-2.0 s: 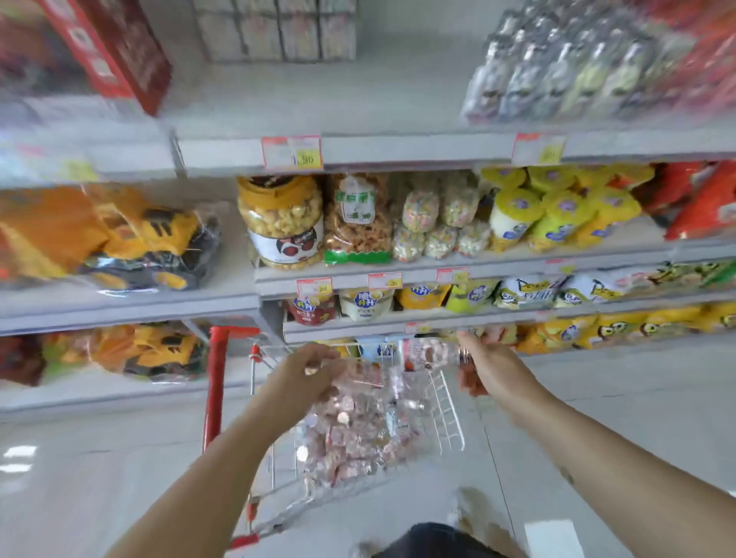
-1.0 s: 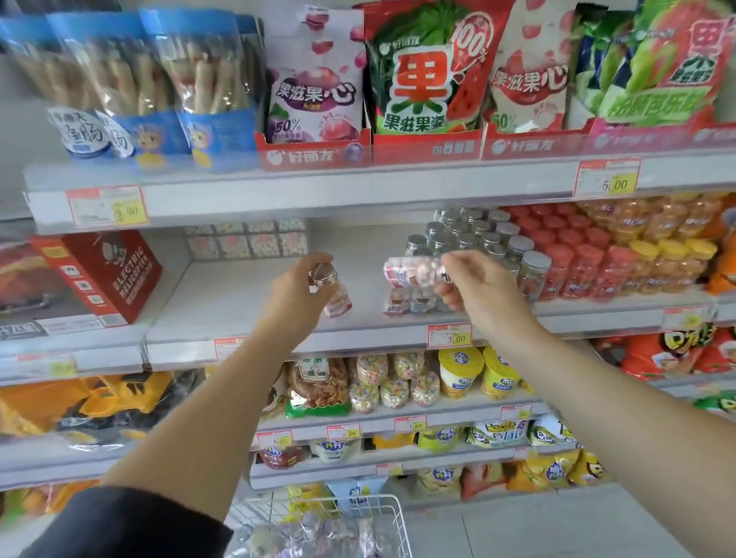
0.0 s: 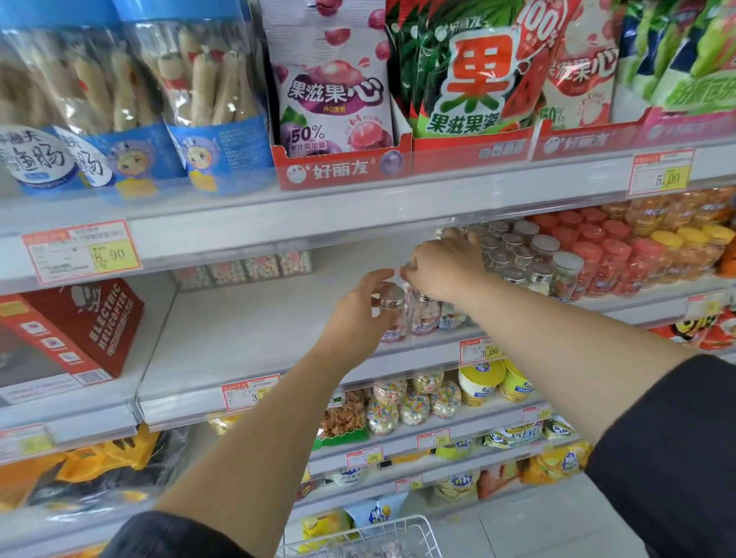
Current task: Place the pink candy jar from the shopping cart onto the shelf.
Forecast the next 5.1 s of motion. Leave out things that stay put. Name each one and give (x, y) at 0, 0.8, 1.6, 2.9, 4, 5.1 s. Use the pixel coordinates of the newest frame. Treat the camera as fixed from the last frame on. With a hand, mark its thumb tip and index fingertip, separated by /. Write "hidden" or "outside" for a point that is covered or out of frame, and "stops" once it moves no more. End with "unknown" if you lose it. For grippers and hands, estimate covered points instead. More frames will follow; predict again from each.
pink candy jar with silver lid: hidden hidden hidden outside (369, 437) (368, 286)
pink candy jar with silver lid: hidden hidden hidden outside (449, 417) (416, 253)
left hand: (392, 310)/(388, 274) (400, 317)/(390, 283) outside/(358, 556) outside (359, 403)/(357, 398) (379, 279)/(369, 264)
right hand: (403, 266)/(425, 279) (401, 274)/(417, 277) (428, 545)/(424, 544) outside (469, 395)/(463, 391) (417, 251)/(424, 258)

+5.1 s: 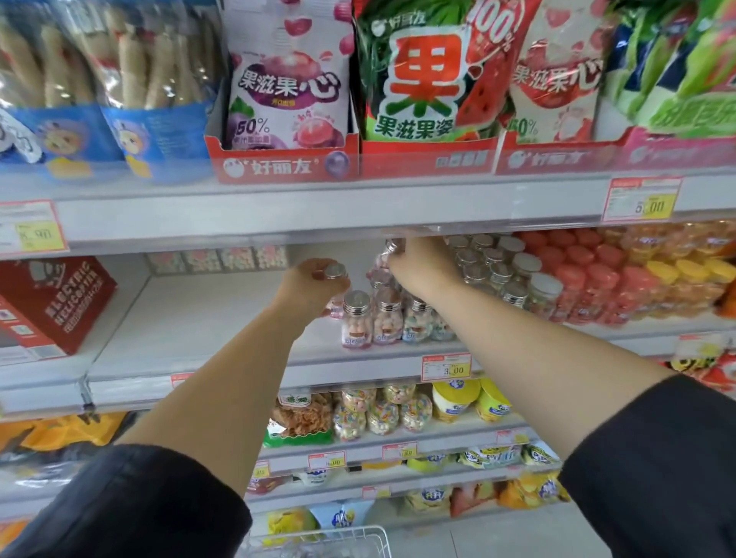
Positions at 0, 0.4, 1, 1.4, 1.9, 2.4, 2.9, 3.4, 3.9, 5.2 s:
pink candy jar with silver lid: (335, 289) (346, 290) (355, 289) stops
pink candy jar with silver lid: hidden hidden hidden hidden hidden hidden hidden outside outside (267, 427)
pink candy jar with silver lid: hidden hidden hidden hidden hidden hidden hidden outside outside (369, 426)
left hand: (349, 283)/(341, 267) (355, 276)/(356, 273) (358, 277)/(356, 278) (353, 277)/(354, 278) (286, 361)/(299, 348) outside outside outside outside (267, 408)/(265, 407)
right hand: (391, 258)/(398, 265) (385, 262)/(361, 258) (375, 261)/(368, 257) (378, 259)/(369, 262) (381, 342)/(364, 326) outside outside outside outside (380, 396)/(384, 414)

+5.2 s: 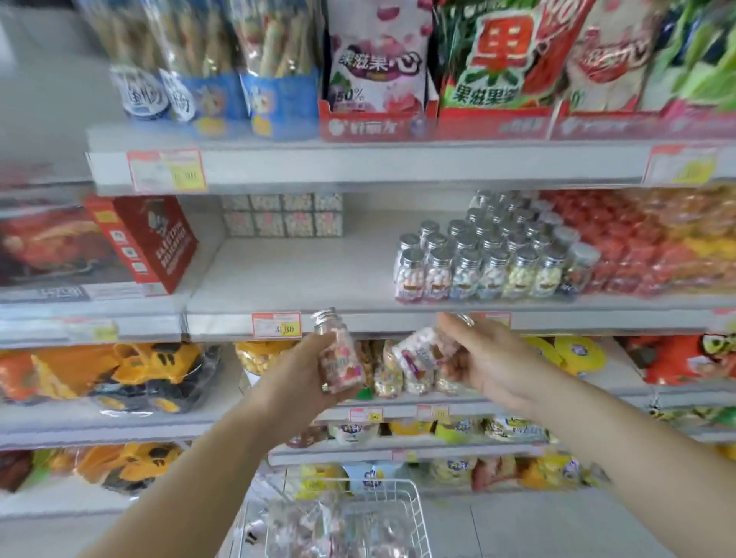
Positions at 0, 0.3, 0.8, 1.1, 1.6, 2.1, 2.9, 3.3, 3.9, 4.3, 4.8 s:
pink candy jar with silver lid: (338, 351) (342, 255) (392, 237) (397, 237) stops
pink candy jar with silver lid: (428, 347) (425, 253) (456, 209) (429, 211) (423, 214) (421, 221) hidden hidden hidden hidden hidden
pink candy jar with silver lid: hidden hidden hidden hidden hidden hidden hidden hidden (277, 549) (293, 552) (256, 527)
pink candy jar with silver lid: hidden hidden hidden hidden hidden hidden hidden hidden (334, 506) (340, 523) (351, 491)
left hand: (340, 333)/(337, 336) (349, 252)/(341, 252) (402, 240)/(396, 235) (398, 248)/(404, 235) (391, 251)/(396, 235) (390, 252)/(396, 236) (282, 466)/(295, 452) outside/(278, 546) outside/(295, 544) (295, 553)/(289, 557) (246, 492)/(245, 512)
right hand: (439, 322)/(439, 341) (433, 247)/(434, 246) (449, 200)/(457, 211) (434, 209)/(444, 218) (415, 224)/(423, 224) (405, 205)/(433, 215) (372, 471)/(362, 461) (332, 534)/(330, 513) (348, 523)/(329, 503) (351, 521)/(344, 511) (372, 484)/(372, 489)

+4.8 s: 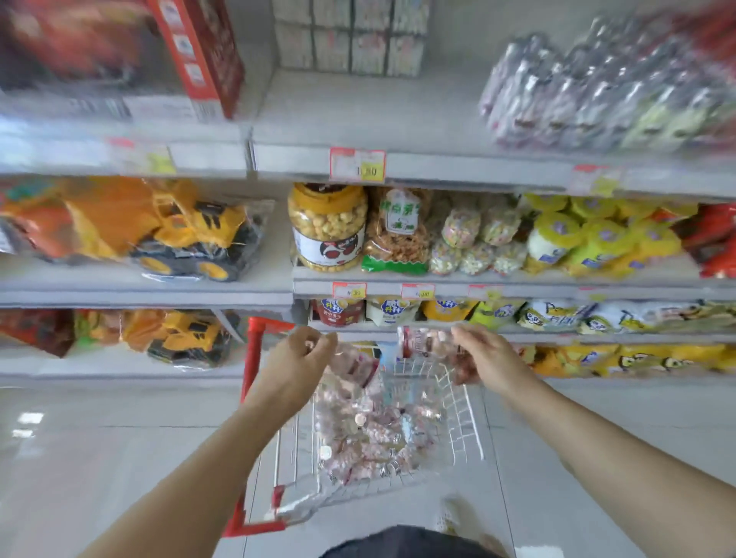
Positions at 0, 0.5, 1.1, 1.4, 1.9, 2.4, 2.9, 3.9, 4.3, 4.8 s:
pink candy jar with silver lid: (347, 362) (436, 140) (480, 32) (477, 56) (483, 56) (500, 41) stops
pink candy jar with silver lid: (429, 343) (584, 143) (613, 3) (566, 13) (534, 34) (535, 37) (530, 32) stops
left hand: (329, 335)/(329, 353) (410, 152)/(398, 160) (472, 21)/(452, 31) (487, 18)/(466, 29) (493, 19)/(476, 63) (501, 22)/(492, 67) (475, 36)/(466, 49) (347, 419)/(352, 412) (339, 415)/(353, 395) (355, 387)/(348, 399)
right hand: (455, 336)/(448, 344) (609, 165)/(615, 161) (604, 20)/(618, 4) (577, 0)/(579, 11) (512, 45)/(518, 39) (512, 38)/(513, 43) (535, 29)/(536, 34) (394, 417)/(390, 404) (382, 426)/(381, 412) (378, 421)/(386, 409)

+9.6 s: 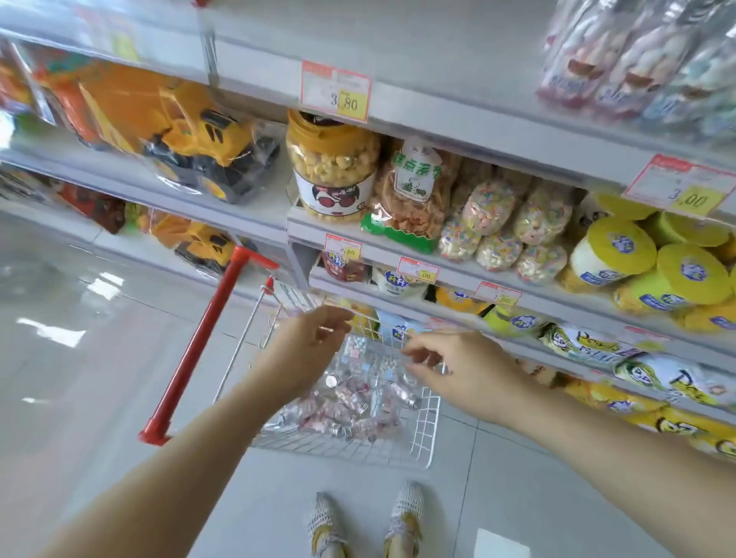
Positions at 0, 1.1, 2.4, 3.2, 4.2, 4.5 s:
pink candy jar with silver lid: hidden (345, 390) (299, 302) (328, 190) outside outside
pink candy jar with silver lid: hidden (403, 394) (415, 326) (467, 224) outside outside
left hand: (341, 334)/(355, 321) (344, 417)/(358, 409) (318, 244)/(335, 273) (359, 160)/(380, 154) outside outside
right hand: (404, 370)/(399, 362) (416, 412)/(410, 402) (432, 339)/(432, 307) (489, 205)/(504, 154) outside outside

